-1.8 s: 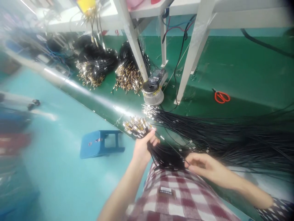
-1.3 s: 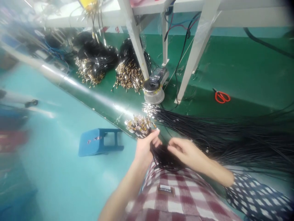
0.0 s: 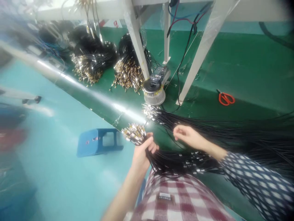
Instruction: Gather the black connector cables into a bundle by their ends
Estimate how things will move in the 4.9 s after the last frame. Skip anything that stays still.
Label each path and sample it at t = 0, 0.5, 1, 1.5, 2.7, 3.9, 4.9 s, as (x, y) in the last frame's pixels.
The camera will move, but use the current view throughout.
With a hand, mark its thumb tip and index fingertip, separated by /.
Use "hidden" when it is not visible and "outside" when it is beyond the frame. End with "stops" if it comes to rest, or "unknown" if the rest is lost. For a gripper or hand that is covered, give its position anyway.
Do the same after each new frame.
bundle of black connector cables: (162, 161) (166, 165) (165, 163) (167, 168) (164, 166) (166, 172) (168, 172)
black connector cable: (175, 133) (187, 167) (175, 159) (168, 148) hidden hidden hidden
black connector cable: hidden hidden hidden hidden hidden (176, 141) (180, 156)
left hand: (153, 138)/(152, 135) (163, 136)/(162, 139) (168, 138)/(165, 141) (167, 140)/(168, 141) (153, 141)/(154, 151) (155, 144)/(151, 157) (169, 145)/(169, 137)
right hand: (174, 134)/(175, 136) (188, 170)/(190, 172) (175, 162)/(177, 174) (169, 150)/(170, 152) (185, 147)/(189, 159) (173, 143)/(175, 146) (176, 165)/(179, 176)

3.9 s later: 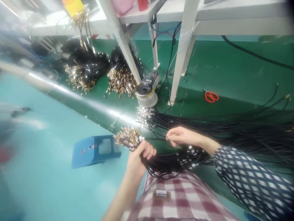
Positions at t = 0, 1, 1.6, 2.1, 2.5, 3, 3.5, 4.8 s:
black connector cable: (167, 138) (170, 149) (182, 160) (178, 157) (176, 162) (181, 166) (162, 144) hidden
left hand: (146, 140)/(144, 153) (158, 139)/(160, 133) (161, 138)/(156, 139) (159, 137)/(154, 140) (155, 135)/(151, 139) (151, 133)/(147, 139) (150, 133)/(151, 135) (148, 138)/(149, 134)
right hand: (165, 139)/(167, 143) (166, 157)/(170, 167) (180, 168)/(184, 177) (177, 162)/(187, 173) (177, 164)/(178, 173) (186, 177)/(188, 174) (161, 146)/(163, 155) (169, 143)/(167, 144)

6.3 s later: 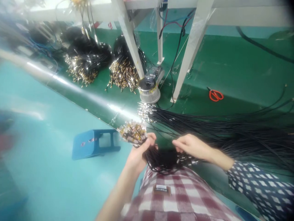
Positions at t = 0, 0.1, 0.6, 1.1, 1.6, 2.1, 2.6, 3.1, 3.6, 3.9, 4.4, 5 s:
bundle of black connector cables: (157, 160) (155, 159) (154, 160) (162, 155) (162, 156) (164, 157) (166, 155) (165, 155) (167, 154) (165, 153) (162, 154) (184, 176)
black connector cable: hidden (180, 136) (164, 130) (186, 150) (171, 142) (172, 136) (175, 139) (176, 140) (177, 141) (175, 135) (170, 140) hidden
left hand: (151, 140)/(151, 145) (146, 141)/(146, 149) (146, 140)/(146, 142) (160, 128)/(157, 129) (160, 129)/(155, 134) (164, 130)/(161, 130) (170, 130)/(168, 127) (167, 131)/(167, 126) (169, 132)/(168, 129) (167, 131)/(166, 127) (163, 128)/(163, 127) (163, 164)/(150, 175)
right hand: (173, 142)/(179, 152) (176, 136)/(182, 146) (165, 132)/(167, 134) (188, 154)/(191, 156) (171, 144)/(172, 149) (170, 136)/(170, 144) (175, 139)/(176, 150) (176, 139)/(176, 151) (177, 140)/(179, 153) (171, 137)/(175, 146) (170, 140)/(170, 149) (211, 151)/(216, 153)

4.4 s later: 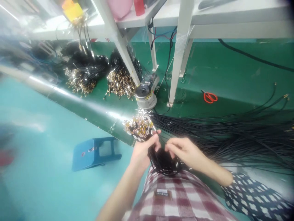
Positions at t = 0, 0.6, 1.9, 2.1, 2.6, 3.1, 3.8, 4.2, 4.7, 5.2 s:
bundle of black connector cables: (159, 161) (175, 183) (156, 162) (157, 162) (156, 160) (154, 161) (155, 165) (156, 161) stops
black connector cable: hidden hidden (171, 151) (168, 151) (165, 145) hidden hidden hidden hidden hidden
black connector cable: hidden hidden hidden hidden hidden hidden (153, 134) (174, 144) (159, 140) (162, 144)
left hand: (159, 135)/(159, 134) (153, 173)/(144, 184) (154, 135)/(153, 135) (155, 136)/(154, 138) (151, 135)/(152, 133) (146, 143)/(147, 152) (143, 145)/(142, 156) (148, 135)/(147, 131) (155, 134)/(152, 137) (152, 133)/(150, 135)
right hand: (166, 147)/(168, 156) (210, 155)/(215, 157) (172, 154)/(175, 156) (168, 156)/(170, 153) (167, 150)/(173, 158) (181, 145)/(181, 148) (153, 136)/(155, 137) (176, 149)/(179, 152) (162, 143)/(164, 146) (164, 146)/(166, 155)

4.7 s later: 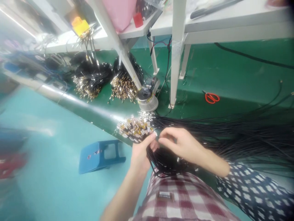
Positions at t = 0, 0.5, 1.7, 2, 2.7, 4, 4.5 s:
bundle of black connector cables: (160, 161) (159, 161) (154, 157) (156, 155) (157, 155) (159, 157) (173, 157)
black connector cable: hidden hidden hidden hidden (182, 141) (163, 137) hidden
left hand: (156, 134)/(153, 137) (153, 134)/(151, 136) (149, 137)/(150, 139) (144, 138)/(144, 141) (148, 134)/(148, 130) (154, 133)/(156, 132) (164, 135)/(160, 140)
right hand: (162, 143)/(165, 146) (164, 146)/(167, 155) (152, 151)/(155, 154) (159, 139)/(160, 141) (182, 144)/(185, 146) (162, 140)/(164, 147) (188, 157)/(187, 156)

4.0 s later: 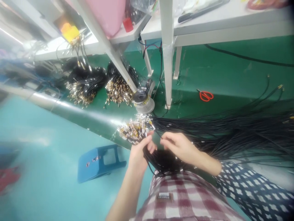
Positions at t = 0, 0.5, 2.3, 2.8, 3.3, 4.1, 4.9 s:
bundle of black connector cables: (158, 160) (172, 158) (157, 172) (157, 189) (157, 212) (156, 206) (157, 205)
black connector cable: hidden hidden hidden (196, 145) (175, 153) (158, 168) (151, 163)
left hand: (152, 136)/(154, 134) (161, 137)/(158, 142) (134, 137)/(129, 144) unknown
right hand: (160, 142)/(163, 148) (188, 156)/(187, 156) (217, 160)/(206, 161) (197, 154)/(197, 151) (173, 162)/(177, 165) (156, 170)/(172, 188) (149, 168)/(151, 169)

